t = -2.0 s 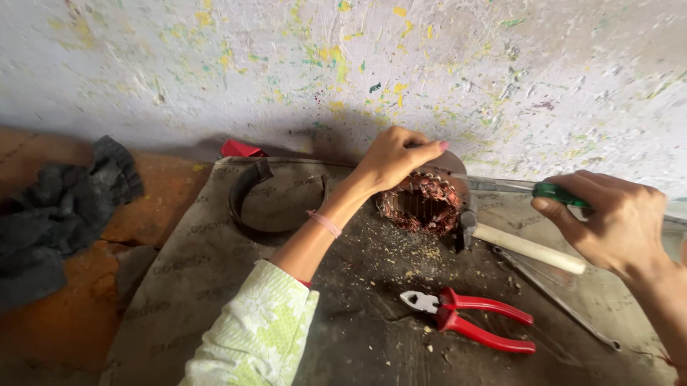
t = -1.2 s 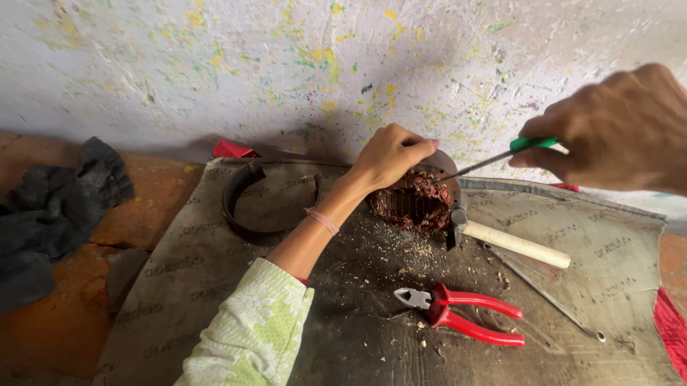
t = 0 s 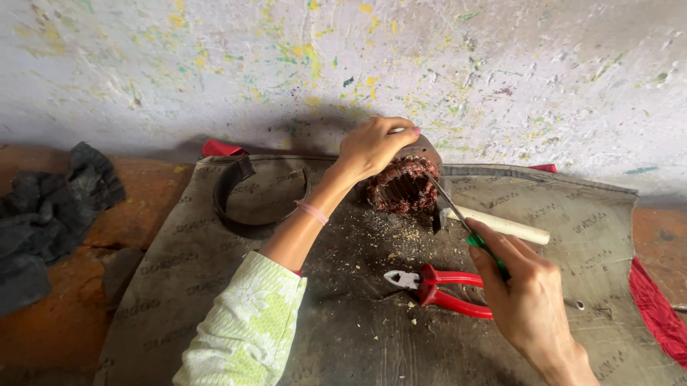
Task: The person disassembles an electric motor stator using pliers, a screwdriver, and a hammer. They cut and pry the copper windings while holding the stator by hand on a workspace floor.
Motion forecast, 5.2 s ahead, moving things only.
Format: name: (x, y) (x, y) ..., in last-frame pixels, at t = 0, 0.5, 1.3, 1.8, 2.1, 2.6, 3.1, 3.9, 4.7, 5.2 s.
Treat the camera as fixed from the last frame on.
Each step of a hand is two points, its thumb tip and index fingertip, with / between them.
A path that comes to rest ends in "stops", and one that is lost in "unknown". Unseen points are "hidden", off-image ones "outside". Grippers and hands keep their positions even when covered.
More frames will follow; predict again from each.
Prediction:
motor stator with copper windings: (405, 177) (405, 179) (415, 188) (403, 175) (402, 176) (402, 178) (401, 176) (402, 178) (403, 177) (404, 183)
green-handled screwdriver: (468, 231) (466, 225) (475, 204) (444, 209) (464, 217) (463, 218) (468, 220) (461, 208) (455, 206) (498, 196)
left hand: (417, 134)/(413, 133) (409, 134)/(412, 138) (436, 146)/(428, 164) (403, 127)/(398, 147) (408, 131)/(400, 152) (415, 134)/(400, 159) (413, 141)/(404, 156) (413, 139)/(405, 154) (414, 136)/(409, 151) (419, 147)/(413, 154)
right hand: (477, 250)/(473, 218) (476, 243)/(471, 212) (506, 202)/(496, 219) (446, 261)/(443, 199) (475, 238)/(465, 204) (470, 239)/(463, 207) (474, 237)/(471, 210) (480, 238)/(464, 195) (483, 252)/(456, 202) (504, 216)/(483, 195)

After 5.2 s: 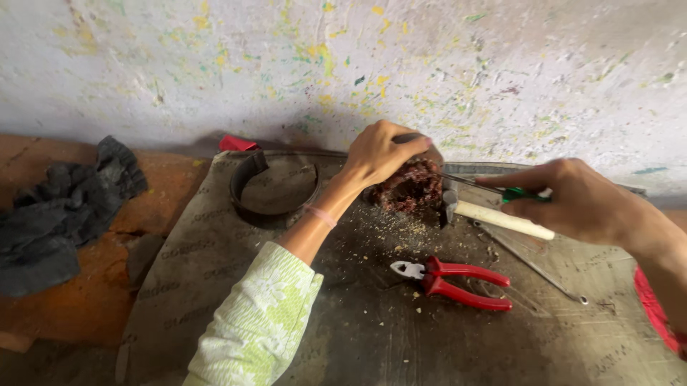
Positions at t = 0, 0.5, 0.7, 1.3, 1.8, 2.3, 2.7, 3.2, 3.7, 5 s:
green-handled screwdriver: (500, 193) (453, 196) (493, 180) (530, 173) (531, 99) (480, 130) (492, 111) (510, 137) (511, 213) (518, 240)
red-handled pliers: (440, 279) (440, 279) (440, 279) (440, 279) (440, 279) (440, 279) (440, 279) (440, 279) (440, 279) (446, 223)
left hand: (425, 145)/(419, 152) (418, 131)/(403, 155) (420, 139)/(413, 151) (420, 176)/(413, 130) (404, 180)/(411, 127) (407, 191)/(419, 135) (404, 183)/(421, 139) (403, 185)/(417, 120) (433, 173)/(441, 141) (410, 176)/(436, 137)
right hand: (505, 212)/(486, 191) (476, 238)/(451, 185) (491, 201)/(470, 179) (519, 184)/(511, 181) (509, 105)/(510, 95) (475, 113)/(480, 108) (462, 120)/(466, 112) (503, 154)/(501, 148) (513, 220)/(501, 195) (448, 227)/(437, 238)

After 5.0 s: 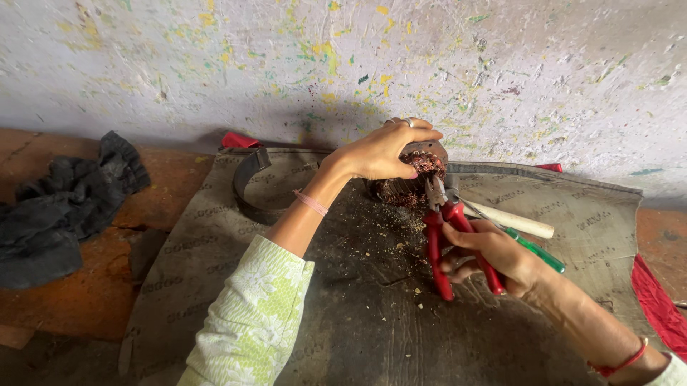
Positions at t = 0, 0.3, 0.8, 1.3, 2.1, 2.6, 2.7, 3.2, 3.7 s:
motor stator with copper windings: (415, 174) (414, 175) (415, 175) (423, 173) (427, 174) (425, 159) (423, 159) (416, 159) (414, 160)
red-handled pliers: (448, 222) (447, 216) (448, 217) (446, 218) (488, 211) (481, 238) stops
left hand: (412, 175)/(439, 135) (408, 174)/(438, 136) (409, 173)/(438, 136) (415, 168)/(445, 137) (423, 174)/(433, 129) (422, 167)/(425, 159) (418, 169)/(424, 160) (416, 169)/(412, 164) (428, 172)/(409, 137)
right hand: (450, 227)/(438, 237) (449, 218)/(436, 226) (443, 215)/(433, 223) (429, 242)/(438, 234) (469, 231)/(491, 216) (431, 185)/(446, 139) (428, 181)/(446, 139) (429, 171)/(443, 149) (432, 179)/(440, 154)

